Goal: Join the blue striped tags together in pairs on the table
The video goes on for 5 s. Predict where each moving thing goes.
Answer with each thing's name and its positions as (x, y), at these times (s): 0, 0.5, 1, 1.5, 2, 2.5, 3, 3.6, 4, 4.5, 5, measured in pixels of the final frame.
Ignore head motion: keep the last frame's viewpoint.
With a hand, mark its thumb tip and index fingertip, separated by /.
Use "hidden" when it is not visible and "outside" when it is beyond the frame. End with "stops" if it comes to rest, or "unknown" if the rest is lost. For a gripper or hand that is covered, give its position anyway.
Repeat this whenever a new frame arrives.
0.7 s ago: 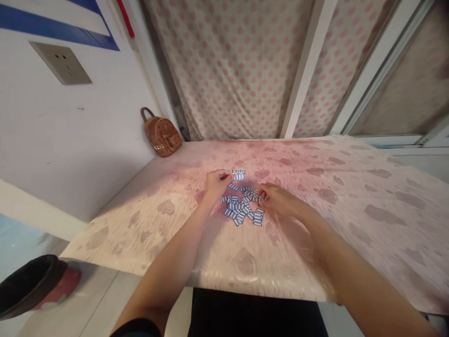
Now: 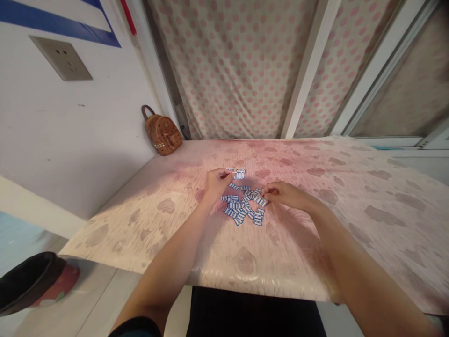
blue striped tag: hidden hidden hidden hidden hidden (256, 215) (256, 215) (255, 210) (254, 203) (267, 198) (267, 199)
right hand: (266, 196)/(266, 199) (265, 199)/(265, 197) (251, 205)/(234, 209) (256, 204)/(244, 214) (261, 219)/(260, 212) (270, 201)/(268, 202) (266, 206)/(250, 211) (263, 212)/(262, 210) (259, 202)/(265, 205) (273, 190)/(270, 190) (278, 191)/(279, 189)

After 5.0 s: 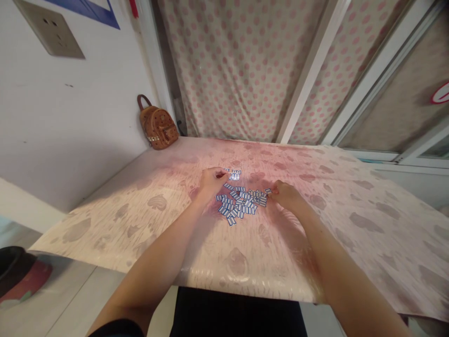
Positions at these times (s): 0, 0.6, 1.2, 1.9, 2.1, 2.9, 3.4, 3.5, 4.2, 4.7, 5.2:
blue striped tag: (234, 176) (240, 179) (248, 180) (251, 181) (251, 181) (250, 182) (249, 182) (244, 179) (239, 177) stops
blue striped tag: (267, 192) (262, 178) (255, 180) (254, 181) (253, 181) (252, 184) hidden hidden hidden hidden hidden
left hand: (229, 175)/(229, 177) (235, 177)/(237, 179) (245, 179)/(246, 181) (247, 181)/(248, 182) (248, 181)/(248, 183) (247, 181)/(246, 183) (245, 181)/(244, 183) (240, 177)/(239, 179) (234, 176)/(235, 179) stops
right hand: (271, 194)/(272, 192) (265, 179)/(266, 182) (256, 184)/(259, 190) (254, 186)/(255, 191) (253, 186)/(255, 192) (253, 188)/(247, 180) (258, 183)/(254, 185) (264, 186)/(259, 184) (272, 200)/(267, 200) (256, 196)/(258, 196) (254, 195)/(257, 194)

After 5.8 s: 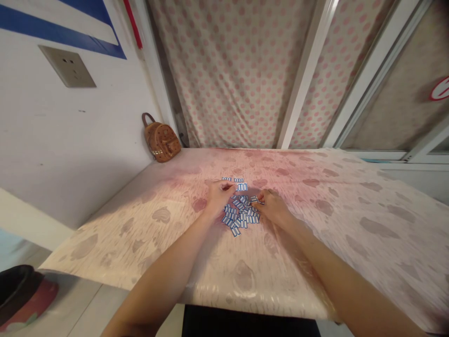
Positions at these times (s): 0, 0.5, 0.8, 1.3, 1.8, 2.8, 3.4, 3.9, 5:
blue striped tag: (242, 186) (242, 186) (242, 187) (242, 187) (243, 188) (247, 191) (250, 192) stops
blue striped tag: (255, 199) (253, 199) (253, 199) (256, 199) (259, 190) (249, 191) (255, 189) (255, 192) (253, 194)
left hand: (236, 186)/(238, 188) (236, 186)/(239, 187) (236, 186)/(238, 187) (237, 187)/(239, 187) (237, 188)/(239, 188) (243, 190)/(242, 192) (245, 191)/(245, 193) stops
right hand: (255, 202)/(259, 200) (254, 201)/(256, 199) (254, 201)/(255, 200) (261, 196)/(257, 196) (264, 188)/(266, 193) (258, 193)/(261, 197) (261, 187)/(263, 195) (262, 191)/(263, 195) (252, 198)/(248, 185)

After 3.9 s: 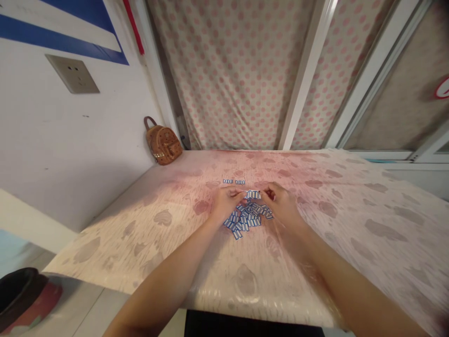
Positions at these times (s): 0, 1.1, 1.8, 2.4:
blue striped tag: (251, 195) (253, 196) (251, 198) (239, 187)
blue striped tag: (256, 195) (254, 196) (252, 198) (240, 187)
left hand: (248, 192)/(248, 196) (248, 192)/(248, 195) (249, 195)/(248, 197) (234, 186)/(232, 188)
right hand: (263, 193)/(265, 198) (253, 200)/(249, 187) (256, 197)/(258, 201) (262, 192)/(260, 194)

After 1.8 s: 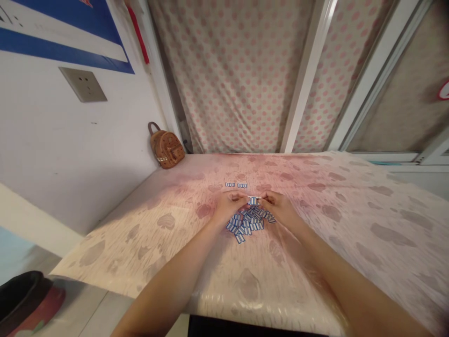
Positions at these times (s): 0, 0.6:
blue striped tag: (253, 201) (241, 191)
blue striped tag: (254, 201) (242, 191)
left hand: (251, 199)/(250, 200) (237, 189)/(234, 191)

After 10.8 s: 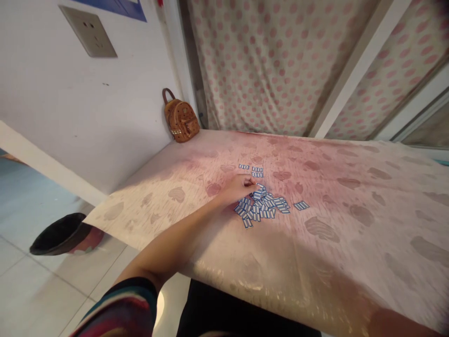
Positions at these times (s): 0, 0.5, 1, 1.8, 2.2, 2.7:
blue striped tag: (261, 190) (260, 189) (263, 180) (256, 191) (170, 285) (224, 223)
left hand: (264, 188)/(256, 189) (260, 186)/(257, 188) (263, 175)/(270, 176) (278, 186)/(283, 188) (192, 273)/(190, 279) (218, 221)/(232, 203)

